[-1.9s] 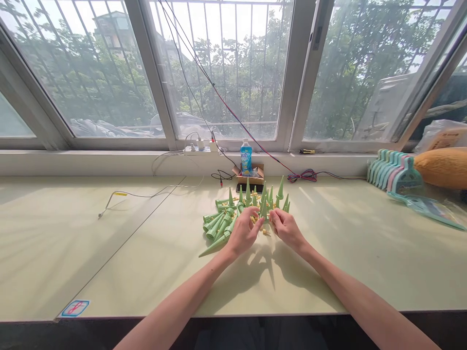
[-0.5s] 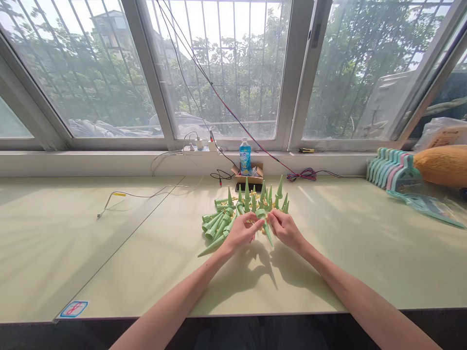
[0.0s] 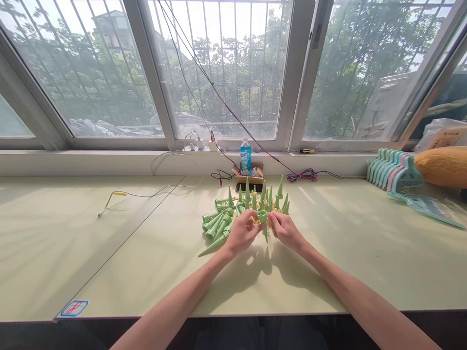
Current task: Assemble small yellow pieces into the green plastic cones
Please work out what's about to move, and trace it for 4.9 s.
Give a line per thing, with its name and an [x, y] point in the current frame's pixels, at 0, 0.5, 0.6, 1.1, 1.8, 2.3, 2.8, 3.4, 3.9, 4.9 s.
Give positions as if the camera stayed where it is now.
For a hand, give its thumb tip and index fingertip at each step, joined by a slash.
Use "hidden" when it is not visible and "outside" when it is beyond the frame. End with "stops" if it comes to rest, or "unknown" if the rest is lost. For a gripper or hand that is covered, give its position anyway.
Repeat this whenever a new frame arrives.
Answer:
green plastic cone: [264, 223] [263, 216] [263, 214] [261, 221] [261, 221] [262, 214] [264, 211] [265, 223] [266, 227] [264, 212]
left hand: [266, 224]/[261, 221] [265, 221]/[261, 216] [264, 219]/[259, 217] [260, 211]/[261, 231] [264, 219]/[260, 226] [265, 223]/[268, 223] [261, 212]/[261, 231] [265, 217]/[262, 233] [269, 224]/[259, 229] [262, 214]/[260, 220]

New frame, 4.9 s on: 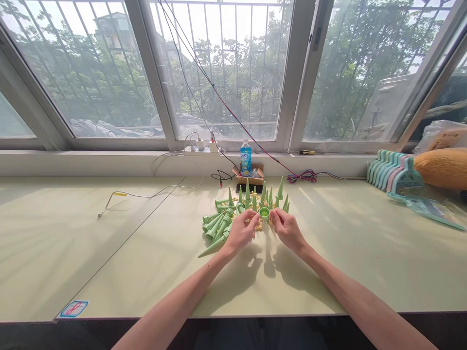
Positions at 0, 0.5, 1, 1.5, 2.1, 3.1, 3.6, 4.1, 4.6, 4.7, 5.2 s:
green plastic cone: [264, 213] [260, 222] [262, 224] [261, 221] [261, 215] [263, 212] [262, 217] [261, 223] [262, 225] [262, 226] [264, 229]
left hand: [262, 215]/[260, 220] [258, 211]/[264, 232] [262, 215]/[262, 231] [265, 221]/[258, 231] [268, 225]/[261, 226] [266, 221]/[265, 219] [258, 211]/[258, 235] [261, 214]/[259, 238] [262, 216]/[258, 239] stops

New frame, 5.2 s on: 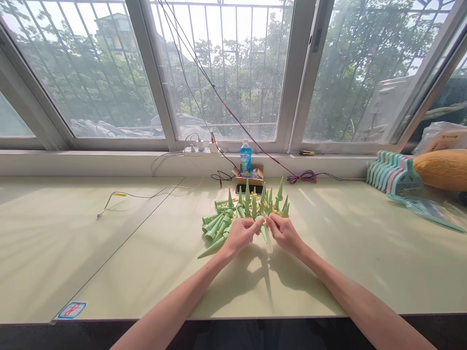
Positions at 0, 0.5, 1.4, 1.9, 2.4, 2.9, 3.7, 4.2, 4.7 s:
green plastic cone: [263, 230] [264, 231] [263, 221] [262, 219] [264, 224] [263, 220] [262, 219] [265, 222] [266, 228]
left hand: [264, 218]/[258, 238] [266, 222]/[255, 236] [265, 224]/[261, 222] [255, 210]/[261, 238] [262, 217]/[264, 235] [267, 228]/[262, 230] [261, 213]/[262, 238] [263, 216]/[265, 237] [268, 225]/[261, 225]

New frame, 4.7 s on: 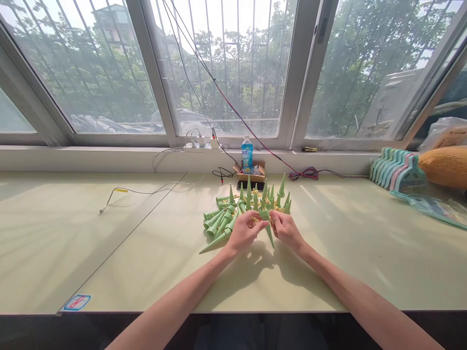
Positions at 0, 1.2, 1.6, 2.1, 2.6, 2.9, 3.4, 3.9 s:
green plastic cone: [267, 225] [267, 226] [267, 227] [262, 216] [260, 218] [260, 217] [260, 217] [257, 229]
left hand: [269, 221]/[263, 221] [269, 218]/[261, 224] [269, 219]/[263, 224] [269, 219]/[266, 211] [269, 217]/[269, 216] [269, 218]/[270, 216] [267, 217]/[269, 216] [261, 214]/[253, 224]

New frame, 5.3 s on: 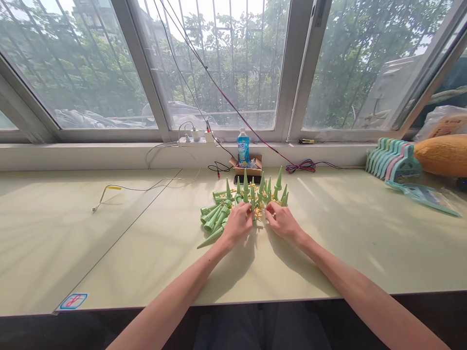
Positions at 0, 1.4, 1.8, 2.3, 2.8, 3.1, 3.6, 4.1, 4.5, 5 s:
left hand: [252, 211]/[253, 218] [254, 210]/[254, 207] [256, 208]/[257, 207] [256, 204]/[258, 209] [257, 203]/[258, 209] [258, 203]/[257, 211] [256, 203]/[250, 213] stops
right hand: [266, 211]/[266, 215] [265, 207]/[267, 214] [263, 209]/[263, 214] [259, 217]/[259, 217] [257, 220]/[258, 224] [256, 219]/[260, 223] [258, 213]/[269, 224] [258, 215]/[259, 218] [258, 215]/[258, 216] [260, 210]/[268, 223]

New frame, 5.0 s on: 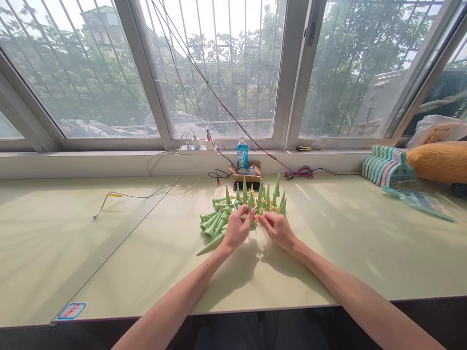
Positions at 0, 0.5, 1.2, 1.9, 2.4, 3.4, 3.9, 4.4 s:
right hand: [259, 216]/[268, 229] [261, 214]/[266, 232] [259, 216]/[265, 232] [259, 219]/[264, 232] [258, 223]/[262, 229] [258, 220]/[269, 230] [257, 221]/[259, 222] [258, 220]/[264, 227]

